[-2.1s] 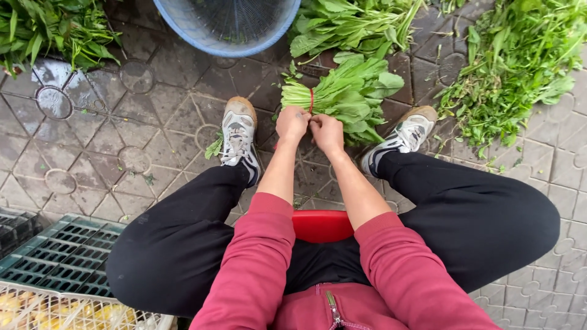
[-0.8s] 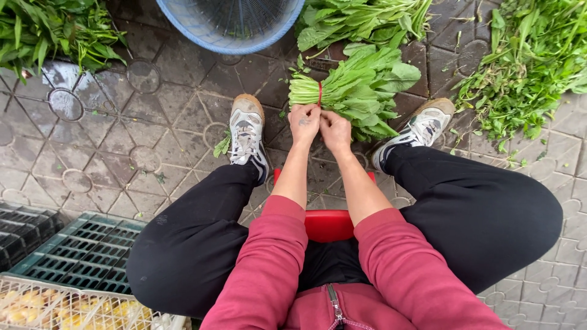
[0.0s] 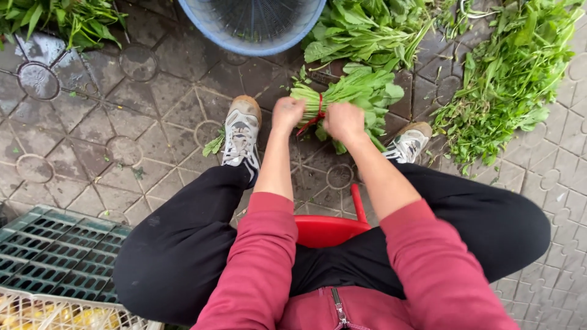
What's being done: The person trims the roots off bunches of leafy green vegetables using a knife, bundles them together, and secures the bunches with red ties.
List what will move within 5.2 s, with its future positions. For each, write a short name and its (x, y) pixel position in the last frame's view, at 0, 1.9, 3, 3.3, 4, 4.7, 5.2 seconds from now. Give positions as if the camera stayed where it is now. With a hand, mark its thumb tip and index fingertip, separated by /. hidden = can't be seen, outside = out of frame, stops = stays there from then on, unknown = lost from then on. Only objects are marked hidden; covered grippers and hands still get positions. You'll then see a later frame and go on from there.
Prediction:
bunch of leafy greens with red tie: (347, 99) outside stops
knife with wooden handle: (315, 80) (315, 80) (340, 99) outside outside outside outside
left hand: (307, 104)/(302, 110) outside (366, 162)/(372, 139) (390, 200)/(393, 160) (362, 178)/(366, 135) (406, 30)/outside outside
right hand: (329, 121)/(333, 126) (357, 203)/(355, 167) (356, 89)/(361, 83) outside outside outside unknown

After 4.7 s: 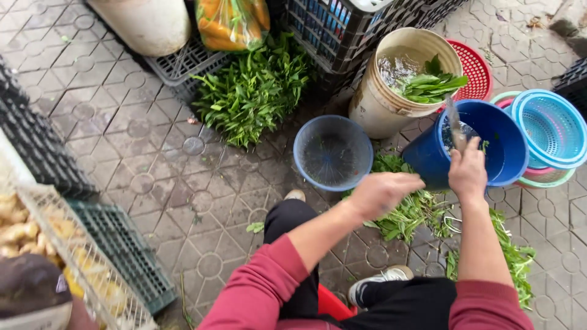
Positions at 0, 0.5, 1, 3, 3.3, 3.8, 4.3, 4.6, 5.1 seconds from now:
knife with wooden handle: (456, 128) (447, 166) (441, 193) hidden (441, 222) (451, 234) (454, 246) (449, 243) (447, 244)
white smartphone: hidden hidden hidden outside outside (356, 158) (351, 189) (349, 190) (342, 196)
left hand: (401, 189)/(422, 186) (141, 323)/(142, 316) outside outside (241, 7)/outside (349, 207)/(345, 164) (350, 220)/(343, 185) (347, 214)/(341, 183) (339, 193)/(336, 190)

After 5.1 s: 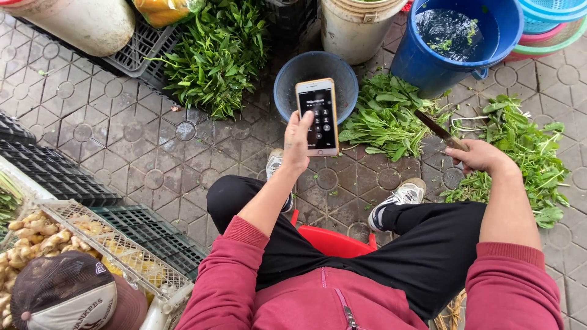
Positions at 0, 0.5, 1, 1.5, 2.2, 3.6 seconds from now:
white smartphone: (317, 117) (324, 120) (330, 119) (327, 111) (322, 108) (320, 113)
left hand: (313, 114)/(311, 114) (325, 128)/(318, 113) (319, 122)/(324, 111) (330, 141)/(321, 105) (314, 122)/(313, 103) (301, 114)/(315, 105)
right hand: (444, 150)/(452, 142) (443, 150)/(451, 140) (443, 149)/(448, 144) (444, 148)/(450, 152) (444, 148)/(451, 155) (444, 148)/(452, 157)

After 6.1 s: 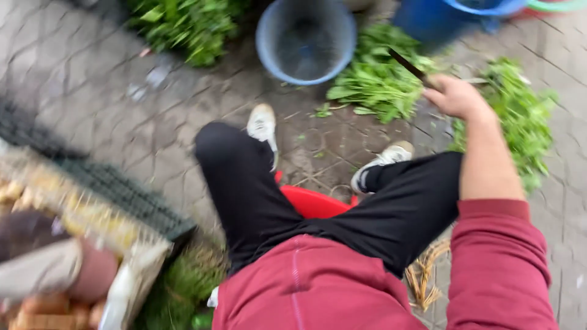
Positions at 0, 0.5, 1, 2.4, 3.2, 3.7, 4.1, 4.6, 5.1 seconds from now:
knife with wooden handle: (413, 70) (448, 75) (419, 101) (404, 99) (422, 88) (417, 89) (412, 95) (429, 106) (392, 122)
handful of loose leafy greens: hidden (375, 88) (374, 83) (362, 83) (394, 94) stops
single leafy green stalk: hidden hidden hidden hidden (347, 112) (347, 120) (345, 119) (342, 124) (328, 86)
left hand: (46, 328)/(50, 315) (278, 85)/(286, 78) (343, 103)/(351, 86) (348, 114)/(358, 89) (391, 101)/(391, 93) (377, 89)/(379, 90) (381, 107)/(385, 101) (391, 96)/(392, 99) (386, 99)/(379, 96)
right hand: (423, 89)/(435, 93) (443, 76)/(434, 85) (399, 102)/(400, 109) (392, 113)/(396, 110) (400, 104)/(407, 92) (388, 105)/(397, 91) (392, 99)/(397, 89) (414, 107)/(415, 95) (411, 107)/(388, 98)

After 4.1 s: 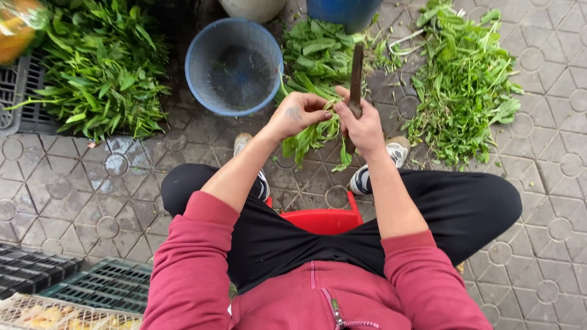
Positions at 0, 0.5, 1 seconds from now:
knife with wooden handle: (355, 93) (376, 98) (347, 124)
single leafy green stalk: (301, 139) (301, 145) (272, 115)
left hand: (331, 115)/(333, 106) (336, 101)/(339, 102) (332, 105)/(325, 104)
right hand: (338, 104)/(339, 92) (361, 104)/(358, 91) (358, 105)/(335, 102)

